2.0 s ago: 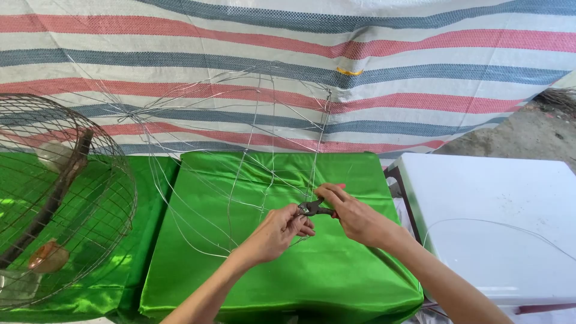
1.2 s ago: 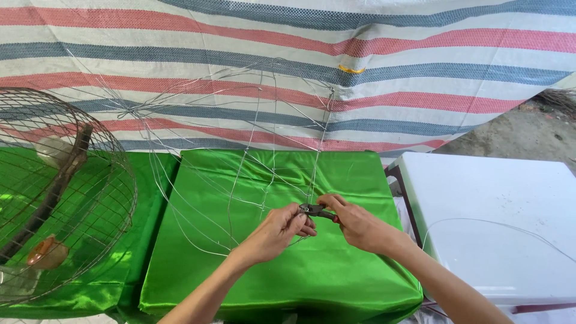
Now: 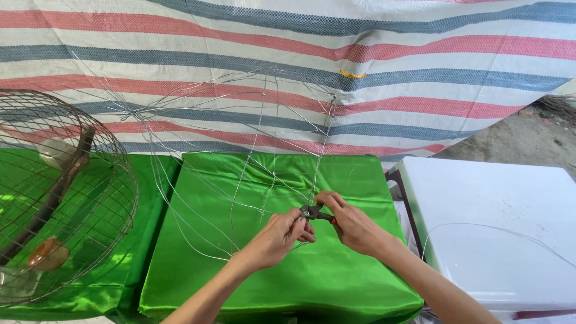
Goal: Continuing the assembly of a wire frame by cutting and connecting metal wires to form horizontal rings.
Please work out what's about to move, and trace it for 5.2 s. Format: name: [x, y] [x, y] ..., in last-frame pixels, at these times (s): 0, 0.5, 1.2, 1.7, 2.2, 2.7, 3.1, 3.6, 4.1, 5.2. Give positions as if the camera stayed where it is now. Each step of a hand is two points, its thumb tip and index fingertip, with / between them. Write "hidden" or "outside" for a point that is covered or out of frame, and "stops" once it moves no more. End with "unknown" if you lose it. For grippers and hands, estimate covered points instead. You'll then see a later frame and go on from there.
left hand: [307, 219]/[310, 230] [306, 220]/[309, 231] [306, 221]/[309, 232] [306, 220]/[312, 231] [306, 221]/[309, 235] [304, 222]/[311, 237] [305, 222]/[311, 238] [306, 218]/[313, 234] [302, 219]/[300, 242] [301, 219]/[293, 241]
right hand: [339, 222]/[315, 203] [342, 229]/[318, 210] [343, 228]/[321, 212] [342, 227]/[323, 214] [344, 226]/[325, 215] [344, 228]/[330, 220] [341, 229]/[331, 222] [340, 230]/[324, 216] [338, 227]/[324, 215] [332, 227]/[317, 212]

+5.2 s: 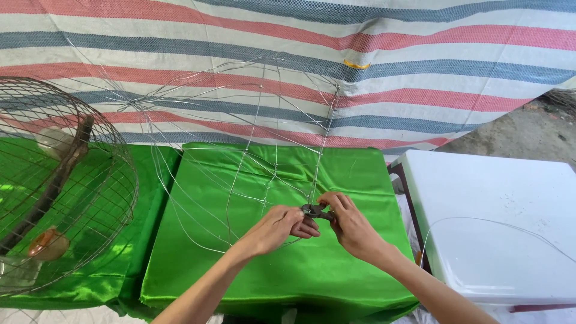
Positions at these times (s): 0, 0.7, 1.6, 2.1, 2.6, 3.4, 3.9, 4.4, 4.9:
right hand: [335, 220]/[320, 205] [331, 220]/[316, 204] [333, 222]/[317, 200] [330, 224]/[313, 206] [329, 226]/[312, 207] [330, 222]/[311, 203] [330, 223]/[309, 207] stops

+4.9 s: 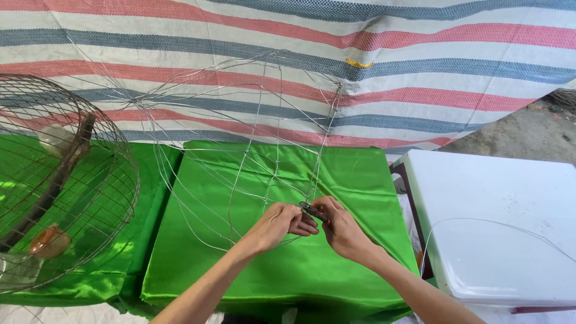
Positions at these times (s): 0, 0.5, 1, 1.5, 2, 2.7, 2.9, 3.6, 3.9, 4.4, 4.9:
red-handled cutting pliers: [324, 216] [327, 213] [329, 210] [341, 214] [347, 210] [346, 204] [344, 205] stops
left hand: [301, 209]/[292, 231] [300, 208]/[294, 232] [302, 213]/[305, 217] [303, 222]/[312, 209] [304, 202]/[318, 180] [305, 200]/[318, 162] [305, 199]/[320, 159] [309, 197]/[321, 150] [309, 195]/[320, 148] [307, 197]/[320, 150] [305, 197]/[319, 151]
right hand: [327, 223]/[311, 210] [333, 224]/[318, 204] [337, 218]/[326, 199] [348, 225]/[335, 205] [354, 220]/[343, 201] [349, 213]/[348, 199] [344, 214]/[345, 203] [339, 215]/[338, 204] [338, 217]/[340, 210] [339, 217]/[340, 214] [336, 220]/[342, 222]

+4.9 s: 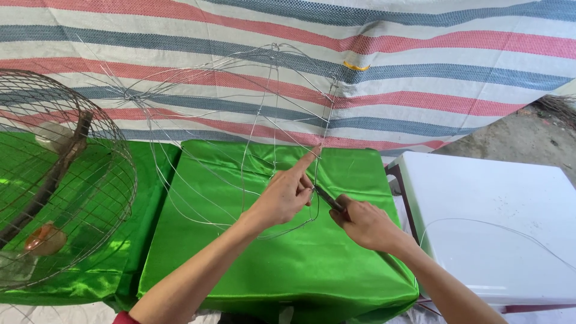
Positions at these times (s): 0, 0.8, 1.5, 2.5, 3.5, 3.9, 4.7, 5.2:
dome-shaped silver wire frame: [237, 135] [237, 135] [237, 135] [236, 137] [236, 137] [237, 136] [244, 154] [245, 159]
red-handled cutting pliers: [339, 206] [339, 205] [338, 205] [338, 206] [337, 207] [342, 208] [355, 221] [361, 227]
left hand: [305, 195]/[319, 149] [305, 195]/[318, 150] [305, 196]/[319, 149] [304, 200]/[319, 154] [304, 201]/[319, 154] [305, 200]/[317, 157] [310, 219]/[316, 213] [309, 234]/[296, 197]
right hand: [334, 218]/[340, 220] [336, 212]/[339, 213] [334, 211]/[336, 212] [335, 218]/[341, 221] [332, 220]/[338, 221] [338, 221]/[344, 219] [348, 232]/[352, 207] [299, 257]/[296, 233]

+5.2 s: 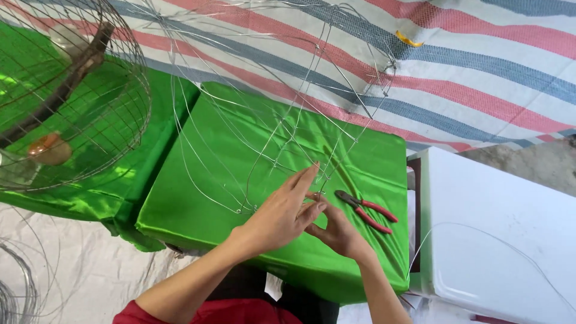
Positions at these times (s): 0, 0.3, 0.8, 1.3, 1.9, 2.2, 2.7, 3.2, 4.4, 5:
dome-shaped silver wire frame: [277, 108] [254, 96] [265, 105] [269, 117] [293, 95] [279, 76] [271, 53] [268, 53] [284, 61] [260, 56]
left hand: [324, 205]/[318, 165] [215, 234]/[241, 208] [158, 124]/[173, 113] [227, 131]/[232, 125] [258, 129]/[261, 116] [256, 119]/[256, 105] [217, 89]/[212, 85] [240, 145]/[238, 133] [268, 160]/[287, 165] [268, 169]/[286, 172]
right hand: [303, 226]/[304, 201] [347, 183]/[353, 157] [319, 149]/[344, 142] [330, 162]/[340, 148] [343, 162]/[351, 150] [347, 153]/[358, 140] [300, 156]/[320, 146] [306, 154]/[305, 151] [343, 132]/[332, 124] [318, 133]/[312, 119]

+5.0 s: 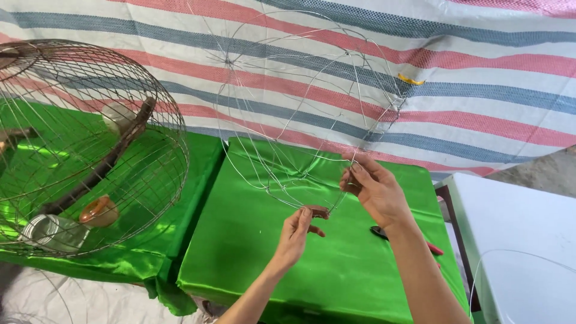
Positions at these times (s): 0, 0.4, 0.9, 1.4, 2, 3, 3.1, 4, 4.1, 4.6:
dome-shaped silver wire frame: [304, 108] [302, 109] [284, 123] [272, 123] stops
left hand: [309, 211]/[325, 213] [313, 213]/[326, 209] [321, 170]/[323, 155] [313, 165]/[323, 154] [314, 176]/[326, 171] [322, 175]/[330, 174] [324, 175]/[331, 173] [314, 161]/[326, 169] [311, 163]/[326, 169] [313, 175]/[326, 172]
right hand: [355, 170]/[346, 158] [352, 169]/[346, 156] [338, 169]/[333, 157] [329, 182]/[329, 152] [328, 185]/[327, 165] [328, 182]/[324, 168] [330, 182]/[325, 170] [412, 259]/[417, 240] [410, 260]/[410, 234] [409, 256]/[414, 242]

